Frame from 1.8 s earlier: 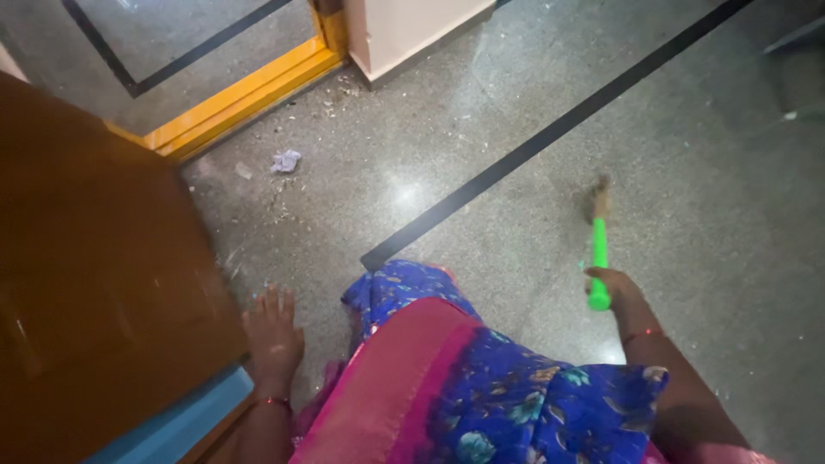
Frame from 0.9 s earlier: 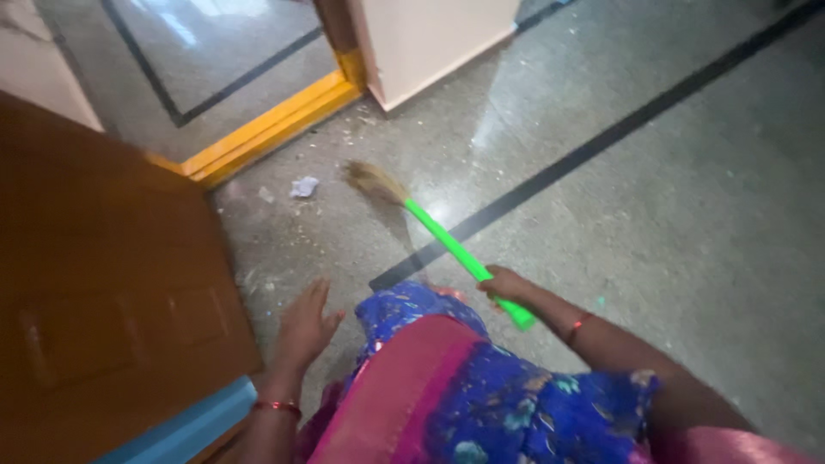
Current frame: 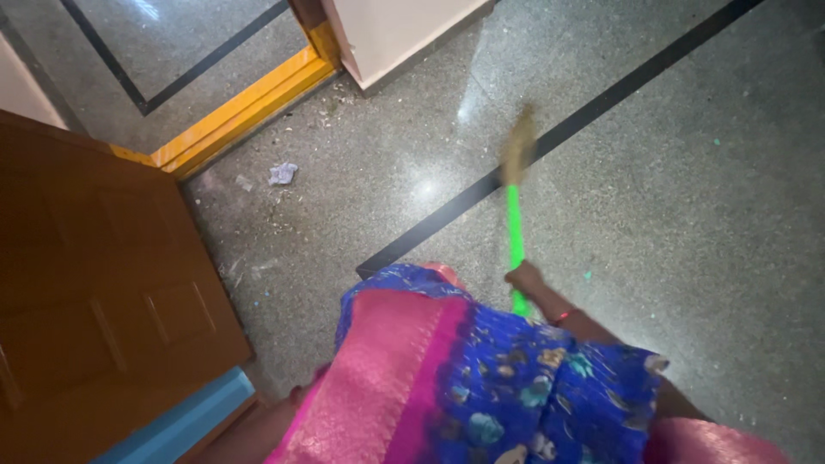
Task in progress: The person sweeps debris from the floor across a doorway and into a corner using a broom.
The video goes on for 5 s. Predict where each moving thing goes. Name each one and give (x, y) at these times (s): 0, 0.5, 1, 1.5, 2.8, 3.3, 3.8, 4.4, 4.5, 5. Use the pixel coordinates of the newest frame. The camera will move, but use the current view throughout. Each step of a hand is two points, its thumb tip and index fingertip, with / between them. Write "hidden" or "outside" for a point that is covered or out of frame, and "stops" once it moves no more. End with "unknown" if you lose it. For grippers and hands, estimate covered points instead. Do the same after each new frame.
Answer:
grass broom with green handle: (514, 210) (455, 196) (563, 179) (453, 203) (558, 165) (528, 152) (508, 96) (534, 29) (496, 51) (436, 105)
left hand: (352, 396)/(352, 391) (394, 386)/(397, 382) (375, 387)/(379, 380) (318, 347)/(314, 332) (507, 362)/(509, 359) (556, 271)/(573, 259) (557, 213)/(563, 216) (649, 81)/(665, 82) (643, 73)/(665, 66) (650, 77)/(654, 73)
right hand: (500, 275)/(512, 276) (506, 270)/(504, 262) (552, 217)/(554, 226) (479, 260)/(483, 261) (555, 231)/(556, 238) (522, 195)/(526, 200) (555, 172)/(559, 170) (556, 80)/(562, 77) (529, 101)/(534, 98) (493, 123)/(496, 121)

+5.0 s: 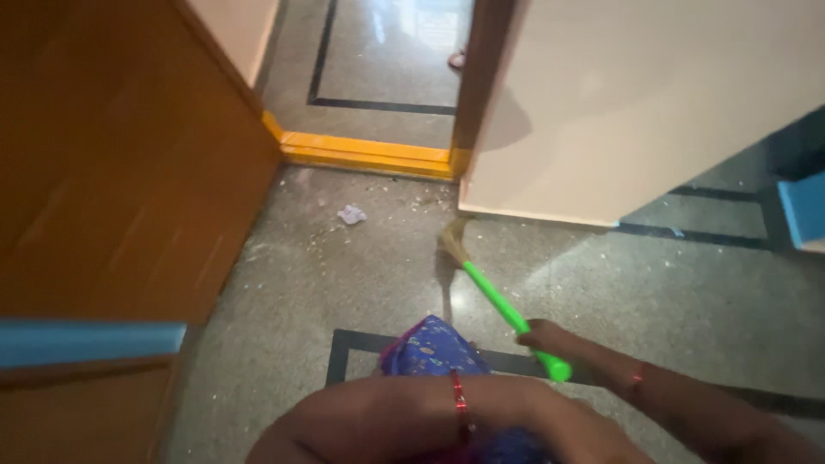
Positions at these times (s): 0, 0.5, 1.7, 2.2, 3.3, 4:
grass broom with green handle: (486, 286) (468, 370) (451, 330) (428, 327) (485, 313) (411, 348)
left hand: outside outside outside (303, 452)/(306, 421) (407, 442)/(411, 440) (351, 435)/(351, 438)
right hand: (516, 340)/(522, 339) (462, 391)/(464, 390) (449, 359)/(455, 363) (442, 370)/(445, 381) (579, 353)/(575, 329) (513, 348)/(501, 330)

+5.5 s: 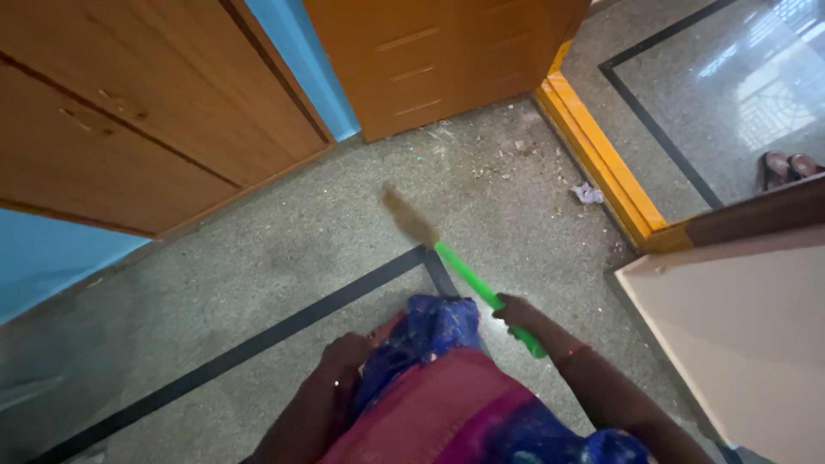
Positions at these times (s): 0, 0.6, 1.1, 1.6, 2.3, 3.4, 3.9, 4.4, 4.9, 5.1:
grass broom with green handle: (456, 263) (538, 268) (485, 292) (548, 276) (490, 249) (422, 157) (374, 187) (485, 173) (442, 177) (438, 150)
left hand: (375, 335)/(365, 348) (365, 335)/(357, 324) (377, 283)/(365, 266) (344, 312)/(332, 296) (486, 399)/(544, 388) (260, 71)/(275, 74) outside unknown
right hand: (490, 315)/(492, 294) (541, 337)/(550, 326) (522, 358)/(524, 349) (556, 357)/(565, 346) (513, 311)/(519, 309) (420, 193)/(426, 206) (421, 244)/(423, 243) (493, 230)/(497, 235) (491, 236)/(494, 217) (472, 204)/(479, 193)

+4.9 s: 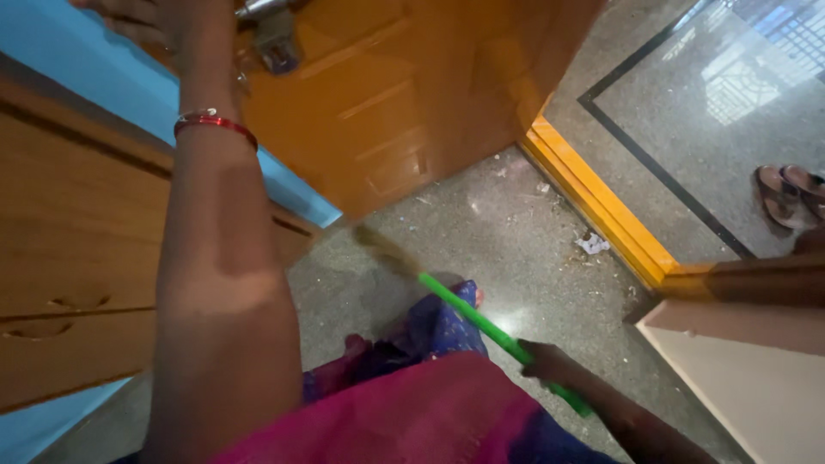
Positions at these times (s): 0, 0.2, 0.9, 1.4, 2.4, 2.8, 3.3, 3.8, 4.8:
grass broom with green handle: (455, 302) (443, 266) (472, 234) (479, 236) (491, 232) (489, 225) (473, 231) (490, 217) (532, 248)
right hand: (525, 373)/(520, 341) (494, 330)/(496, 307) (475, 280)/(474, 285) (478, 275)/(473, 279) (493, 287)/(498, 287) (495, 278)/(499, 277) (474, 269)/(472, 278) (484, 263)/(482, 268) (520, 275)/(518, 279)

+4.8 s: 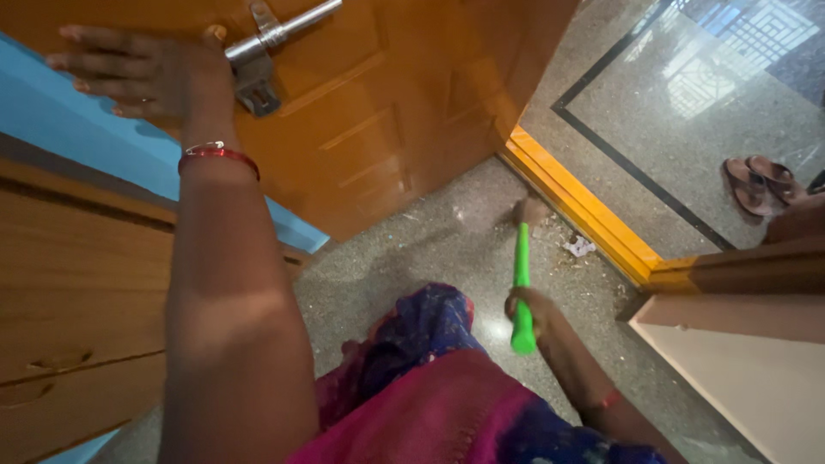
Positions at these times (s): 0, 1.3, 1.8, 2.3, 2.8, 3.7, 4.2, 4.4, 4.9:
grass broom with green handle: (522, 260) (465, 288) (536, 299) (503, 307) (451, 267) (480, 240) (551, 291) (524, 285) (524, 256)
left hand: (206, 30)/(73, 37) (176, 31)/(97, 46) (165, 20)/(77, 39) (201, 24)/(92, 37) (201, 33)/(77, 44) (197, 39)/(74, 47) (216, 31)/(90, 39) (219, 37)/(98, 50) (219, 26)/(96, 42)
right hand: (513, 288)/(512, 293) (505, 340)/(504, 337) (564, 371)/(559, 365) (557, 383)/(551, 353) (481, 309)/(484, 294) (487, 279)/(486, 284) (548, 332)/(542, 339) (528, 341)/(525, 345) (529, 286)/(522, 292)

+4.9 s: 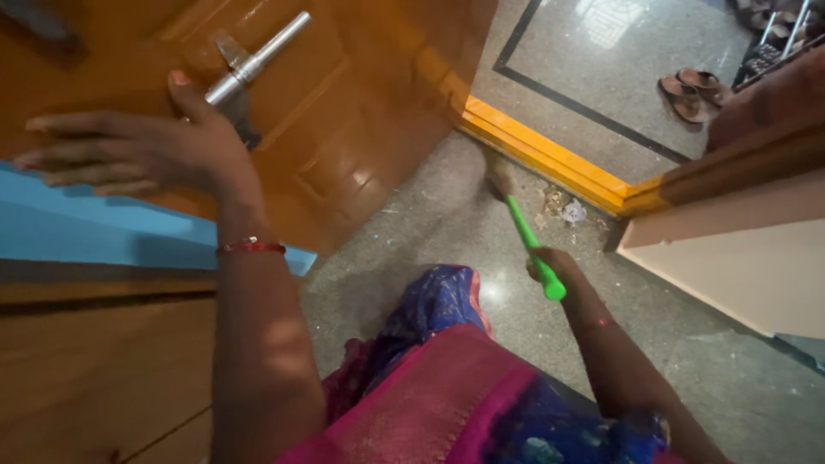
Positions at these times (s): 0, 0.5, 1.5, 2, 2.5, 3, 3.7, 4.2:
grass broom with green handle: (521, 222) (535, 293) (628, 358) (657, 374) (727, 452) outside (727, 418) outside
left hand: (183, 72)/(50, 122) (169, 98)/(60, 141) (530, 174)/(521, 145) (721, 258)/(721, 229) (785, 325)/(791, 293) outside outside outside
right hand: (533, 248)/(527, 255) (566, 373)/(560, 376) (657, 455)/(650, 433) outside outside outside outside outside

